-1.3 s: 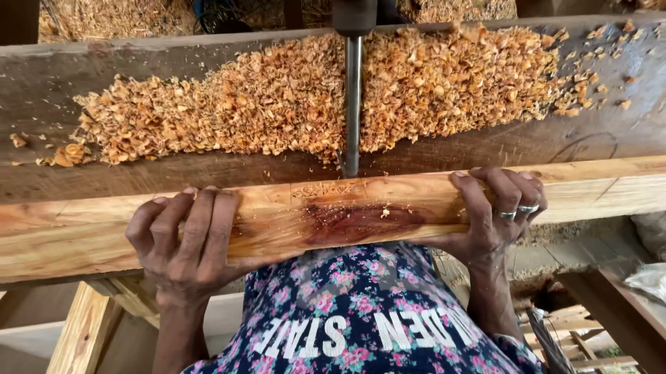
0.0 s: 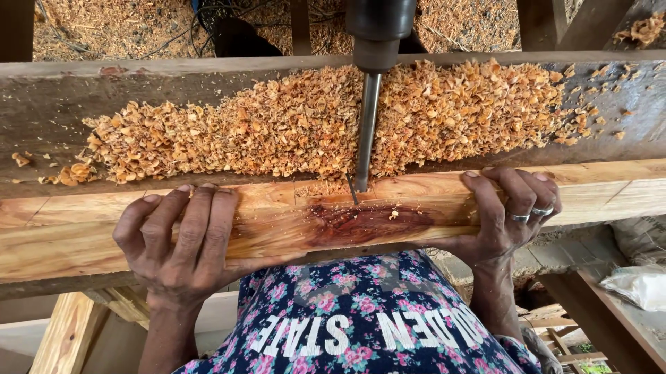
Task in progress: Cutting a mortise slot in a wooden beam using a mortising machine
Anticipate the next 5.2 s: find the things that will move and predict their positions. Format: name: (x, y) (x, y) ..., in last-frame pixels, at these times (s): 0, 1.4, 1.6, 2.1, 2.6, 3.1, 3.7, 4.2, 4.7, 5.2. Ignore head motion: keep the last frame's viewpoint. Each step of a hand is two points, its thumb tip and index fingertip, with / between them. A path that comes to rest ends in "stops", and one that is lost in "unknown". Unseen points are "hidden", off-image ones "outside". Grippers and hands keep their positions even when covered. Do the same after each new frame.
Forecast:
long wooden beam: (343, 218) (342, 260) (344, 254) (335, 250) (338, 237) (337, 221) (336, 213) (337, 210) (351, 218) (338, 208)
left hand: (282, 255)/(230, 192) (309, 265)/(264, 235) (333, 189)/(286, 174) (235, 227)/(171, 218) (304, 282)/(232, 216) (291, 272)/(224, 205) (299, 263)/(218, 195) (295, 258)/(217, 182) (304, 265)/(239, 197) (285, 255)/(217, 179)
right hand: (423, 232)/(470, 174) (400, 270)/(457, 212) (400, 280)/(460, 227) (395, 272)/(462, 223) (408, 256)/(462, 198) (420, 231)/(467, 178) (423, 224)/(472, 167) (430, 238)/(479, 164) (437, 239)/(485, 175) (426, 209)/(483, 163)

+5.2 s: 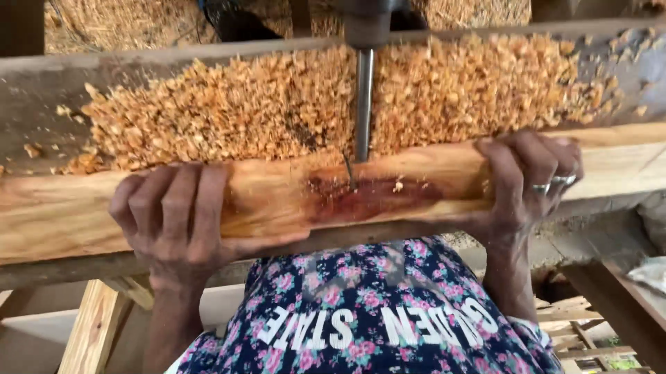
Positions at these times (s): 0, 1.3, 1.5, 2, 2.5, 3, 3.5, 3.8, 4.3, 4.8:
long wooden beam: (339, 192) (365, 192) (367, 194) (365, 204) (336, 207) (336, 198) (342, 196) (347, 196) (373, 202) (343, 201)
left hand: (287, 240)/(218, 166) (292, 240)/(221, 163) (299, 239)/(230, 165) (307, 253)/(241, 182) (259, 243)/(194, 185) (257, 244)/(190, 173) (266, 249)/(207, 175) (274, 246)/(213, 173) (246, 186)/(247, 180) (265, 243)/(204, 178)
right hand: (430, 192)/(490, 143) (472, 205)/(520, 139) (464, 213)/(524, 138) (433, 230)/(508, 166) (407, 238)/(475, 157) (441, 211)/(483, 141) (464, 196)/(495, 137) (461, 208)/(498, 137) (464, 213)/(518, 155) (414, 232)/(486, 161)

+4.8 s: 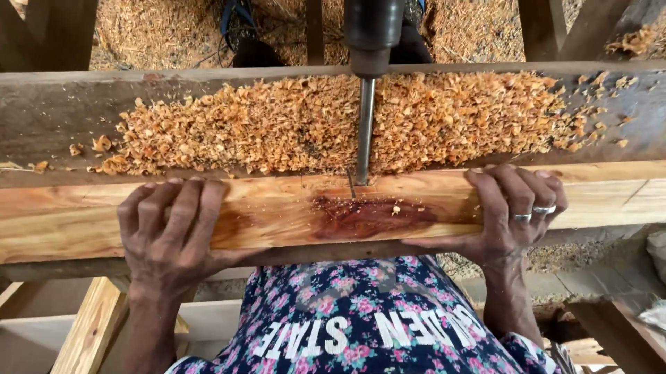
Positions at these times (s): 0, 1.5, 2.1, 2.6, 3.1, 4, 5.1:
long wooden beam: (341, 211) (374, 205) (339, 205) (348, 203) (349, 203) (338, 209) (359, 203)
left hand: (268, 247)/(217, 185) (305, 247)/(259, 176) (261, 241)/(211, 179) (276, 241)/(224, 177) (278, 242)/(231, 175) (255, 219)/(215, 182) (287, 249)/(239, 171)
right hand: (408, 244)/(475, 179) (456, 236)/(515, 160) (437, 199)/(480, 161) (438, 210)/(484, 154) (434, 238)/(490, 154) (420, 227)/(470, 172) (444, 241)/(501, 155)

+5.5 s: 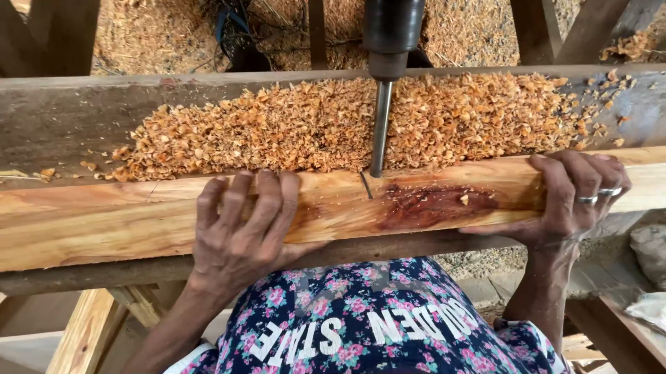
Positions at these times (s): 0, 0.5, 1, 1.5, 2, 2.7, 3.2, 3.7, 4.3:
long wooden beam: (395, 201) (377, 209) (382, 213) (362, 212) (359, 204) (397, 200) (374, 219) (359, 213) (392, 203)
left hand: (329, 241)/(285, 173) (293, 236)/(249, 181) (265, 192)/(266, 187) (242, 186)/(234, 182) (284, 242)/(229, 177) (319, 230)/(273, 174) (284, 231)/(254, 196) (282, 257)/(228, 187) (289, 193)/(265, 171)
right hand: (486, 234)/(537, 158) (446, 242)/(504, 172) (449, 233)/(508, 177) (427, 240)/(488, 173) (424, 227)/(487, 162) (486, 223)/(531, 157) (437, 248)/(495, 187) (439, 246)/(488, 178) (482, 240)/(529, 162)

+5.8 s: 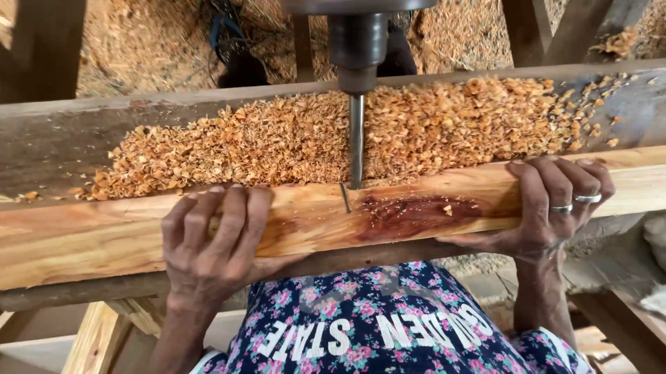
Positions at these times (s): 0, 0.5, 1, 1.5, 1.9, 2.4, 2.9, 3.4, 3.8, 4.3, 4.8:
long wooden beam: (385, 212) (339, 218) (387, 210) (335, 219) (345, 248) (348, 311) (341, 300) (266, 297) (352, 310) (390, 262) (566, 244)
left hand: (270, 188)/(255, 184) (259, 261)/(207, 200) (309, 249)/(267, 186) (240, 228)/(205, 195) (277, 277)/(219, 223) (304, 344)/(242, 333) outside/(429, 363) outside unknown
right hand: (461, 238)/(514, 164) (419, 244)/(467, 169) (471, 234)/(519, 162) (408, 248)/(463, 176) (399, 273)/(462, 216) (436, 296)/(463, 294) (415, 311)/(457, 304) (447, 361)/(454, 311) (490, 337)/(476, 302) (481, 232)/(474, 228) (497, 263)/(524, 231)

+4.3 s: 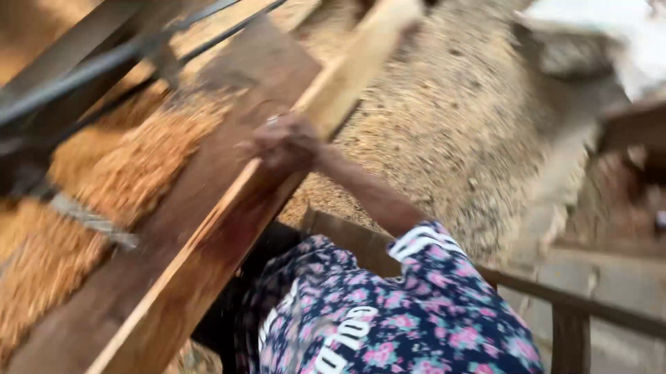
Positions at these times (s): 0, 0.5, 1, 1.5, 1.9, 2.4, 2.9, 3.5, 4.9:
long wooden beam: (237, 213) (320, 101) (308, 191) (251, 232) (245, 219) (247, 212) (247, 208) (246, 208) (252, 209)
right hand: (266, 143)/(254, 143) (262, 141)/(270, 115) (331, 185)/(312, 134) (312, 168)/(314, 126) (314, 150)/(313, 106) (318, 144)/(317, 98) (315, 141)/(317, 94) (313, 139)/(316, 94) (326, 150)/(321, 97)

